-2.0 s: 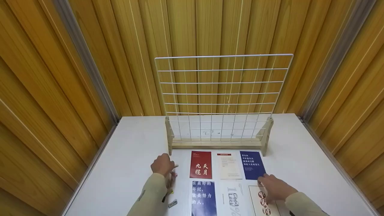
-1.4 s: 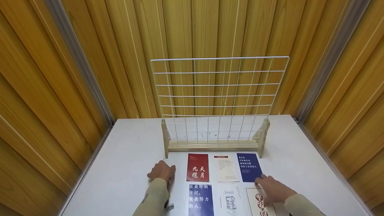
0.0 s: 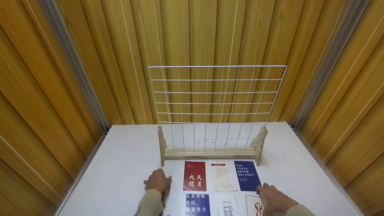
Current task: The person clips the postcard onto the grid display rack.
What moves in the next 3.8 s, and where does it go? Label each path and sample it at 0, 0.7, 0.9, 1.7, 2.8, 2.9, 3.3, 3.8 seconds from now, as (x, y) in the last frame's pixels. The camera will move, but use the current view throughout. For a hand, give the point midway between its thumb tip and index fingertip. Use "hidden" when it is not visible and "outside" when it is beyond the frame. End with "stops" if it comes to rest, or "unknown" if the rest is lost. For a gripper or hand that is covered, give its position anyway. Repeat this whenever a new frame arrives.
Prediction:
cream postcard with three red circles: (259, 208) (259, 208) (259, 207) (259, 207) (257, 205) (256, 205) (255, 195) (254, 165)
wooden clip with pink decoration: hidden (167, 175) (168, 174) (167, 172) (171, 169) (171, 169) (173, 169) (174, 169)
left hand: (171, 180) (170, 179) (171, 178) (172, 174) (176, 169) (176, 169) (178, 169) (179, 168)
right hand: (264, 207) (263, 205) (263, 203) (264, 195) (263, 192) (263, 192) (263, 183) (264, 157)

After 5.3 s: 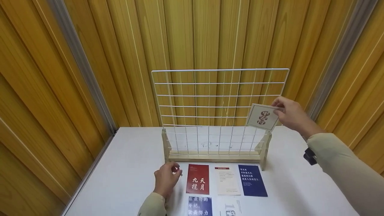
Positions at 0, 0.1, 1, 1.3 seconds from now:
cream postcard with three red circles: (263, 118) (263, 116) (265, 105) (264, 101)
right hand: (276, 112) (276, 111) (277, 97) (277, 93)

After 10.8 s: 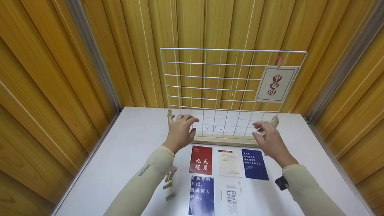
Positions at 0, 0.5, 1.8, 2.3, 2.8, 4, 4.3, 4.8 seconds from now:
white Good Luck postcard: (232, 197) (232, 197) (232, 197) (231, 195) (230, 194) (232, 189) (233, 186) (234, 183)
small wooden clip: (174, 170) (174, 170) hidden hidden hidden (174, 156) stops
left hand: (200, 127) (189, 148) (182, 168) (179, 168) (177, 165) (180, 158) stops
right hand: (256, 131) (243, 169) (238, 193) (237, 191) (237, 191) (239, 179) (240, 175) (241, 171)

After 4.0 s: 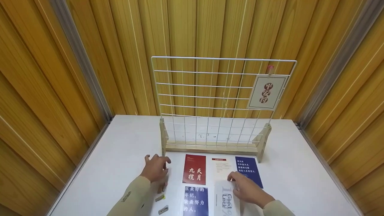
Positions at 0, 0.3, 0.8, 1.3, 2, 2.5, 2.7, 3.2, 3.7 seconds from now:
white Good Luck postcard: (227, 200) (228, 196) (229, 193) (228, 186) (230, 153) (230, 133) (229, 127) (229, 112) (231, 100)
right hand: (233, 188) (234, 184) (235, 180) (235, 173) (240, 144) (241, 125) (241, 120) (241, 106) (242, 94)

